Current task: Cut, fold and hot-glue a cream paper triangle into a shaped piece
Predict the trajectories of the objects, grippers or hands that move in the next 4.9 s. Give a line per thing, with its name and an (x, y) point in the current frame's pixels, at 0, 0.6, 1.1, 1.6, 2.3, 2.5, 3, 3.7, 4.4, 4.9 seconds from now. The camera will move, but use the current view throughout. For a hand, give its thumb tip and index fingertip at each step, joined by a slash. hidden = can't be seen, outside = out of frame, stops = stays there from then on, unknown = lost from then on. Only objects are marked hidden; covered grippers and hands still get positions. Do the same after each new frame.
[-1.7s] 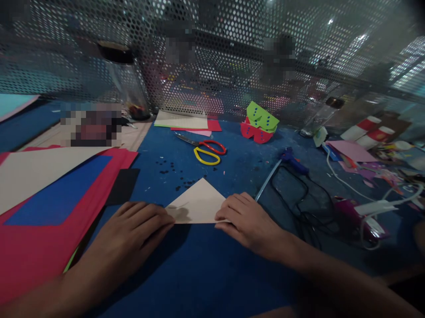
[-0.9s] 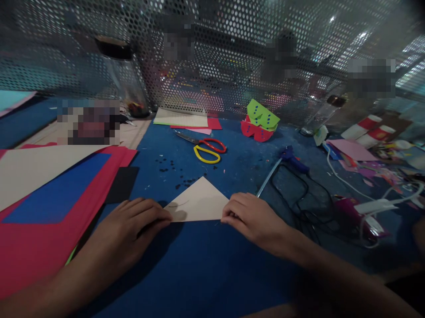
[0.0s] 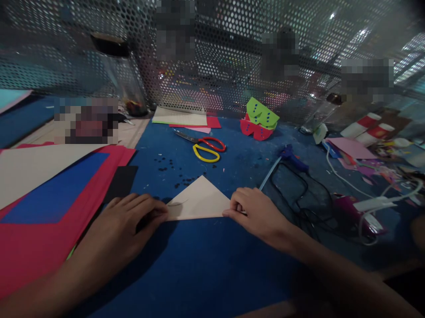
left hand: (167, 214)/(166, 213) (160, 215)/(165, 208) (155, 223)/(177, 218) (175, 236)/(185, 225) (183, 252)/(194, 221) (184, 255)/(198, 222) (184, 255)/(197, 223) (188, 253)/(200, 221) stops
right hand: (223, 212)/(234, 213) (226, 211)/(232, 212) (230, 210)/(231, 212) (229, 210)/(230, 213) (229, 210)/(230, 213) (229, 210)/(230, 213) (217, 219)/(213, 218) (217, 220)/(207, 217) (213, 230)/(206, 220) (223, 230)/(219, 225)

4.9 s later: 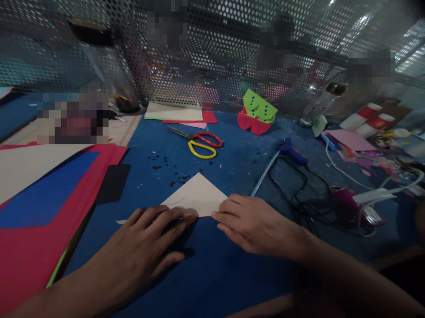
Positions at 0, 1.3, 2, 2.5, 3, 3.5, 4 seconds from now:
left hand: (185, 250)/(198, 220) (184, 247)/(198, 219) (191, 248)/(203, 218) (184, 250)/(191, 220) (166, 253)/(170, 222) unknown
right hand: (220, 227)/(217, 223) (216, 213)/(215, 216) stops

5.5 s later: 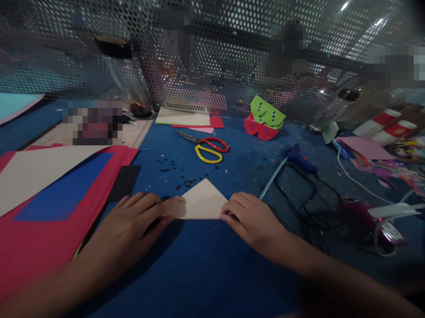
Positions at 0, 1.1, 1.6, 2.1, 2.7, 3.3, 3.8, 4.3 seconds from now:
left hand: (169, 215)/(178, 197) (172, 220)/(173, 221) (173, 214)/(169, 217) (169, 213)/(168, 213) (161, 225)/(179, 222) (167, 230)/(184, 219) (182, 242)/(194, 221) (185, 247)/(197, 221)
right hand: (221, 216)/(223, 218) (221, 216)/(223, 218) (223, 213)/(229, 217) (227, 210)/(230, 215) (235, 214)/(232, 218) (236, 216)/(235, 221) (236, 217)/(234, 221) (231, 218)/(227, 220)

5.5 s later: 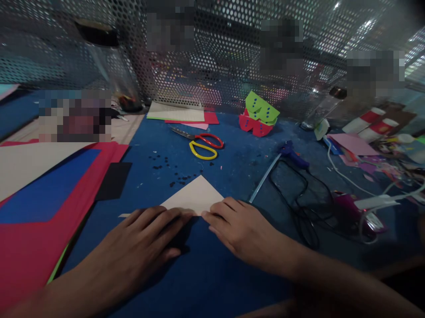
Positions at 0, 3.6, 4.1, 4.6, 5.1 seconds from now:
cream paper triangle: (200, 198) (199, 200) (199, 201) (198, 199) (194, 185)
right hand: (211, 227)/(204, 218) (242, 201)/(242, 207) (218, 207)/(214, 193) (220, 205)/(215, 194) (220, 202)/(220, 179)

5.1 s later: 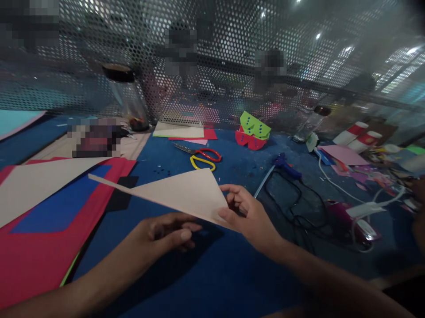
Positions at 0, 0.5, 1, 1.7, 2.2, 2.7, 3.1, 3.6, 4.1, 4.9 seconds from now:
cream paper triangle: (194, 195) (202, 201) (205, 210) (199, 223) (199, 228) (201, 228) (204, 231) (204, 240) (203, 237) (198, 220)
blue hot glue gun: (285, 166) (285, 166) (285, 166) (283, 165) (288, 161) (283, 160) (246, 187) (229, 193) (232, 191) (228, 202)
left hand: (196, 233)/(201, 224) (198, 214)/(200, 221) (202, 223)/(204, 225) (189, 225)/(193, 210) (185, 218)/(189, 214) (186, 217)/(191, 216) (188, 218)/(192, 219) (187, 221)/(193, 222) (176, 224)/(182, 226) (172, 219)/(178, 216)
right hand: (218, 211)/(218, 190) (207, 231)/(206, 210) (211, 217)/(209, 214) (288, 172)/(291, 166) (294, 169)/(297, 159) (271, 166)/(269, 163) (233, 202)/(225, 199) (219, 209)/(211, 208) (222, 206)/(212, 207) (219, 221)/(216, 218)

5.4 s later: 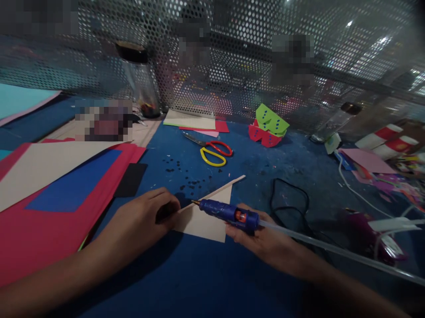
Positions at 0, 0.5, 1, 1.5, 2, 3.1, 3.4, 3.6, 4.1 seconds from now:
cream paper triangle: (210, 220) (212, 205) stops
blue hot glue gun: (232, 215) (227, 221) (222, 224) (218, 225) (218, 224) stops
right hand: (228, 232)/(225, 228) (223, 238)/(236, 236) (218, 236)/(227, 233) (214, 236)/(222, 231) (214, 234)/(222, 233) (214, 231)/(222, 231) (214, 231)/(223, 231) (215, 232)/(222, 231) (220, 229)/(226, 229)

